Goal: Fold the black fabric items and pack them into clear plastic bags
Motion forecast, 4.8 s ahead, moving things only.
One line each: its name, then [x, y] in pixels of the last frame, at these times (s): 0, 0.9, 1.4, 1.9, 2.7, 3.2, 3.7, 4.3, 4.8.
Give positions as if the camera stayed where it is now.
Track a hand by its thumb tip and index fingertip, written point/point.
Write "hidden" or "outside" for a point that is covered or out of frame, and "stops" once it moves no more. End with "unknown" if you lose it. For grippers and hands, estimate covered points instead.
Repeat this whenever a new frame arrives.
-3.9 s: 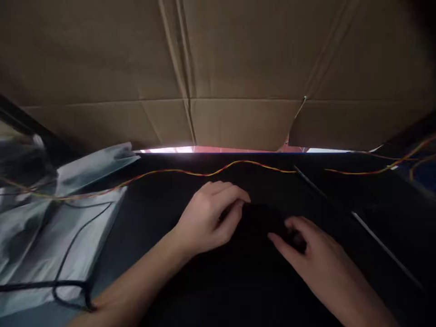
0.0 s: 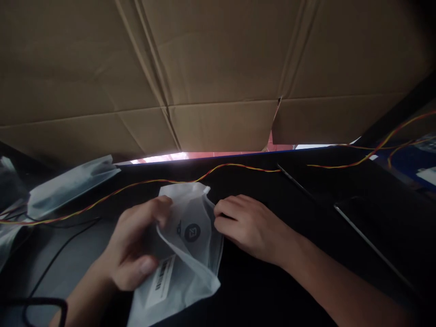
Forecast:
black fabric item: [228, 234] [235, 201] [217, 248] [213, 250] [198, 259] [192, 266] [192, 257] [194, 251] [198, 247]
clear plastic bag with barcode label: [181, 254] [170, 256] [169, 269] [168, 256] [173, 260] [186, 265] [190, 260] [191, 256] [193, 257]
left hand: [163, 251]/[159, 235] [194, 238]/[175, 229] [203, 263]/[200, 232] [203, 264]/[214, 223] [203, 271]/[222, 213] [212, 314]/[234, 222] [209, 249]/[222, 212] [203, 251]/[210, 197] [200, 234]/[210, 198]
right hand: [224, 220]/[222, 231] [234, 203]/[224, 185] [208, 286]/[193, 269] [199, 278]/[193, 269] [206, 274]/[184, 271] [186, 305]/[177, 276] [197, 287]/[185, 267] [211, 261]/[201, 242] [224, 234]/[215, 214]

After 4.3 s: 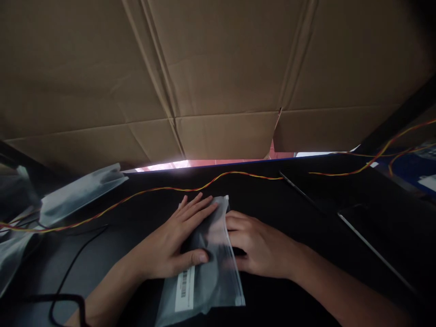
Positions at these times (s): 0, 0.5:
left hand: [209, 259]/[216, 205] [206, 242]/[215, 206]
right hand: [217, 270]/[207, 251] [230, 242]/[221, 222]

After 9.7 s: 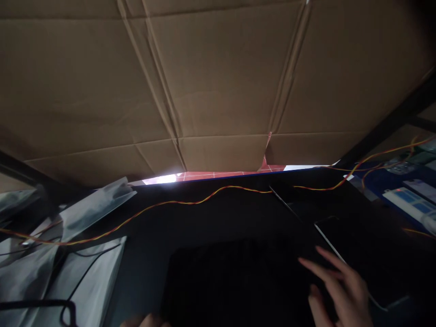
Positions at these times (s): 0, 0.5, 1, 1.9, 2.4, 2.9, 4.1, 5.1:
black fabric item: [235, 283] [228, 282] [222, 282] [215, 267] [224, 251] [226, 247] [223, 253] [224, 253]

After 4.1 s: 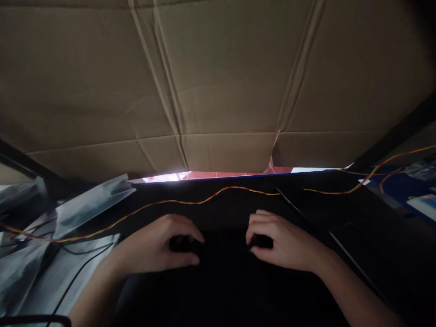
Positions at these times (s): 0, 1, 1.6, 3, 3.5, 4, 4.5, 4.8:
black fabric item: [225, 259] [226, 259] [222, 261] [231, 248] [242, 244] [250, 252] [248, 249] [239, 250]
left hand: [196, 254]/[205, 242] [166, 264]/[179, 272] [171, 291]/[181, 282] [190, 251]/[190, 245] [224, 250]/[219, 248] [225, 260]/[229, 244] [224, 257]/[228, 246] [224, 255]/[226, 247]
right hand: [253, 244]/[250, 245] [280, 265]/[277, 268] outside/[267, 272] [279, 254]/[278, 247] [278, 242]/[280, 243] [307, 261]/[316, 253] [290, 247]/[283, 231] [260, 261]/[246, 242]

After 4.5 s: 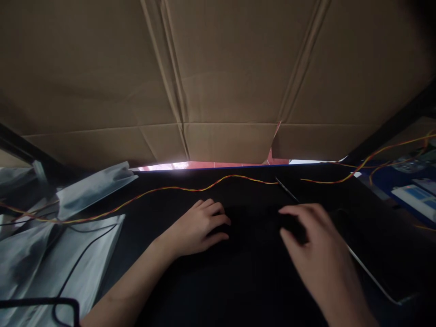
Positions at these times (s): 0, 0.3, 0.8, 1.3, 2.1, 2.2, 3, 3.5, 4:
black fabric item: [249, 229] [240, 230] [244, 227] [247, 227] [245, 224] [243, 225] [211, 235] [222, 234] [220, 233]
left hand: [226, 236]/[230, 227] [226, 234]/[227, 228] [226, 236]/[228, 230] [222, 240]/[229, 225] [219, 213]/[220, 218] [217, 209]/[218, 214] [206, 191]/[207, 201] [131, 273]/[136, 245] unknown
right hand: [287, 226]/[281, 212] [260, 238]/[247, 222] [261, 225]/[268, 222] [268, 220]/[274, 210] [271, 220]/[281, 215] [270, 222]/[280, 225] [218, 236]/[214, 233] [242, 198]/[241, 207] [228, 220]/[229, 229]

